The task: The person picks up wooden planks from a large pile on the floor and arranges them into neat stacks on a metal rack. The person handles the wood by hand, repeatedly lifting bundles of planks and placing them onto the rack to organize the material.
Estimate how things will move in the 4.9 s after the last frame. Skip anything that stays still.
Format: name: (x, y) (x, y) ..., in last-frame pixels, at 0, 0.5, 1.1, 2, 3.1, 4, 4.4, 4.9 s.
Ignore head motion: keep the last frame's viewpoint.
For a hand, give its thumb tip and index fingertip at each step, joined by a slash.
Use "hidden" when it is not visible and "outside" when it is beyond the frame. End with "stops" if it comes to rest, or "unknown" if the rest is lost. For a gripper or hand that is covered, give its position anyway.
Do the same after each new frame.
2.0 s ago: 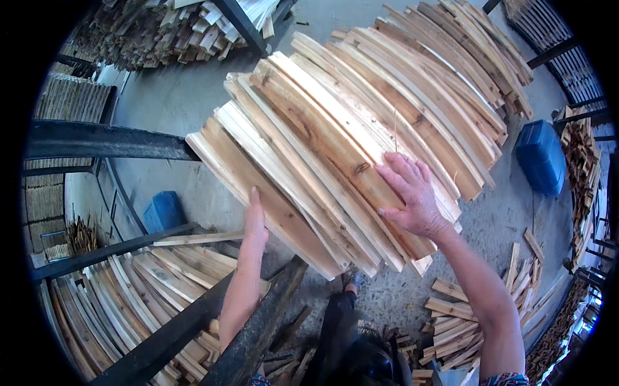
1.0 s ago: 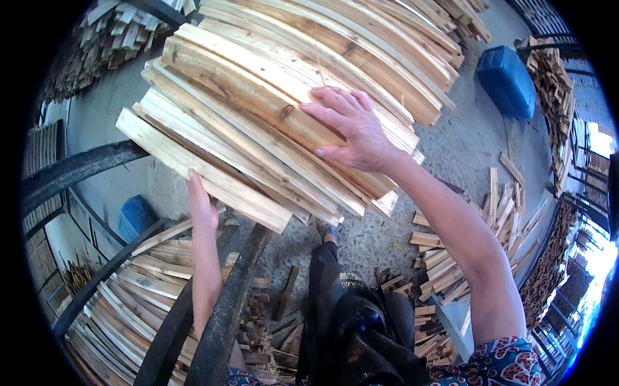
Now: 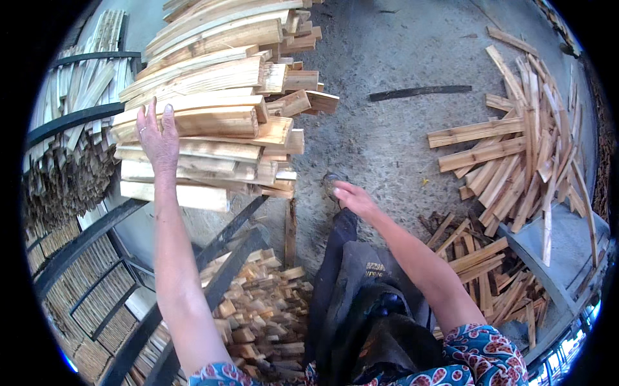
brown knotted plank: (189, 123) (191, 134) (192, 148) hidden hidden hidden hidden hidden
long tan plank: hidden hidden hidden (295, 130) (483, 24) hidden hidden hidden
brown plank: hidden hidden hidden (328, 106) hidden (339, 119) (325, 106) (540, 73)
left hand: (169, 109)/(155, 102) (171, 122)/(172, 111) (182, 123)/(173, 106) (179, 141)/(173, 132) (200, 151)/(187, 142) (181, 148)/(164, 139) (170, 157)/(157, 153) (191, 148)/(175, 141)
right hand: (336, 190)/(335, 184) (297, 165)/(288, 171) (280, 179)/(279, 168) (291, 142)/(298, 141) (566, 101)/(553, 107) (341, 122)/(338, 110) (356, 109)/(360, 106) (573, 151)/(569, 155)

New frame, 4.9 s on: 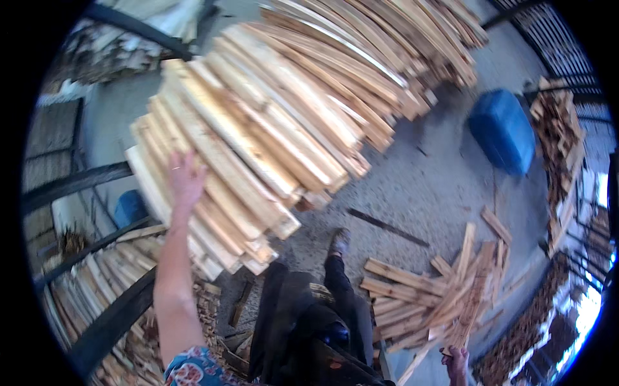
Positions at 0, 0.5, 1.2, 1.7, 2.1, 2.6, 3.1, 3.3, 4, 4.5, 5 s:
yellowish knotted plank: (232, 130) (210, 151) hidden hidden hidden hidden hidden hidden hidden hidden hidden
thin wooden slat: hidden hidden hidden outside outside (309, 375) outside hidden hidden hidden hidden
bundle of wide planks: hidden hidden hidden hidden (309, 380) (309, 380) (309, 380) (309, 380) (309, 383) (312, 382) outside
left hand: (198, 169)/(187, 151) (229, 278)/(225, 270) (247, 302)/(249, 293) (256, 352)/(256, 348) (328, 351)/(327, 343) (331, 351)/(330, 343) (300, 378)/(298, 373) (303, 379)/(302, 372) (313, 375)/(307, 367) (325, 369)/(320, 363) (306, 383)/(298, 382)
right hand: (453, 346)/(449, 345) (274, 240)/(279, 238) (297, 346)/(294, 341) (273, 371)/(273, 366) (281, 371)/(280, 367) (286, 357)/(281, 357) outside outside (296, 385)/(298, 376) outside/(312, 379) outside

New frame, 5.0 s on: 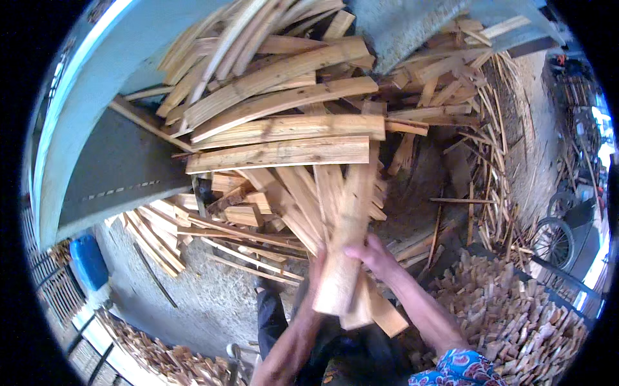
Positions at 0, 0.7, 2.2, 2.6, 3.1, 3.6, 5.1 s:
bundle of wide planks: (348, 227) (375, 336) (168, 355) outside outside hidden hidden
bundle of pale planks: (250, 221) (250, 221) (250, 221) (250, 221) (250, 221) (250, 221) (251, 269)
left hand: (327, 249)/(346, 249) (383, 340)/(392, 330) (186, 376)/(192, 358) outside (230, 375)/(232, 373) (225, 326)/(224, 320) (257, 293)/(263, 288)
right hand: (349, 252)/(342, 240) outside/(408, 358) (184, 374)/(172, 350) outside outside outside (299, 266)/(299, 250)

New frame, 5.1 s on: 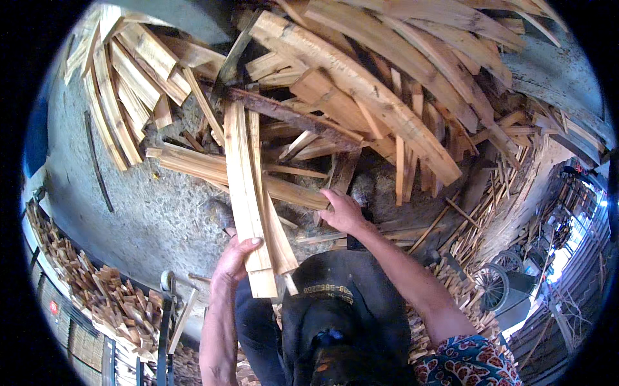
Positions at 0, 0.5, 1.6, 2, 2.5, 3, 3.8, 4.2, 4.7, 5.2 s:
bundle of pale planks: (250, 198) (247, 208) (205, 306) (150, 319) (137, 366) hidden hidden hidden hidden hidden
bundle of tan planks: (227, 176) (227, 185) (373, 278) (140, 307) (119, 369) hidden hidden hidden hidden hidden
narrow light plank: hidden hidden hidden hidden hidden (208, 164) (153, 103) (72, 304) (131, 348) (129, 337)
left hand: (257, 240)/(258, 230) (264, 260)/(265, 247) (285, 356)/(286, 319) (219, 366)/(220, 328) (133, 368)/(132, 359) (175, 333)/(173, 328) (190, 319)/(190, 309) (152, 355)/(151, 351) (153, 363)/(152, 360) (184, 350)/(188, 349)
right hand: (316, 214)/(320, 191) (299, 227)/(299, 226) outside/(423, 348) outside/(193, 347) (125, 370)/(113, 355) (227, 221)/(233, 211) (163, 136)/(155, 90) (80, 314)/(70, 296) (133, 348)/(126, 343) (133, 339)/(125, 336)

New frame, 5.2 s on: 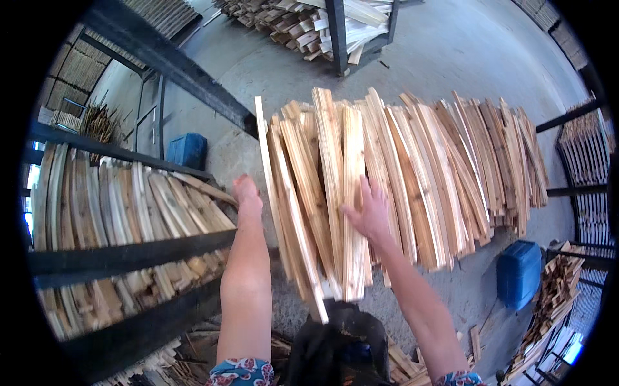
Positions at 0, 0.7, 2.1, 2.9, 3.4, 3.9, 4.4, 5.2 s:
narrow light plank: (354, 198) (359, 199) (382, 187) hidden hidden hidden hidden hidden
thick yellowish plank: hidden hidden hidden (244, 151) (260, 162) (322, 151) (324, 181) (294, 181)
whitish plank: hidden hidden hidden (296, 188) (318, 184) (338, 209) (343, 175) (343, 175)
left hand: (251, 175)/(247, 173) (242, 183)/(230, 187) (284, 241)/(265, 228) (257, 203)/(246, 198) (272, 192)/(254, 186) (325, 179)/(302, 164) (284, 218)/(262, 212) (293, 201)/(268, 192)
right hand: (345, 208)/(365, 179) (354, 222)/(371, 190) (371, 182)/(381, 173) (288, 195)/(291, 167) (321, 165)/(321, 161) (331, 194)/(339, 181) (327, 162)/(345, 136) (281, 112)/(293, 101)

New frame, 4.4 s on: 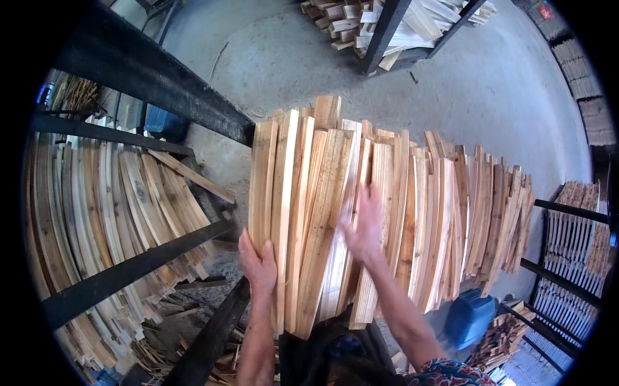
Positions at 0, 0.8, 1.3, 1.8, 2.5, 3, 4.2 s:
thick yellowish plank: (324, 227) (290, 217) (292, 237) (292, 237) hidden hidden hidden
left hand: (268, 244)/(245, 231) (282, 229)/(255, 208) (263, 333)/(271, 328) (278, 313)/(295, 299) (286, 315)/(287, 313) (246, 378)/(255, 369) (253, 379)/(257, 374)
right hand: (334, 209)/(361, 178) (295, 125)/(311, 106) (284, 200)/(275, 181) (352, 246)/(355, 226) (339, 365)/(341, 356) (250, 382)/(256, 375) (198, 364)/(199, 359)

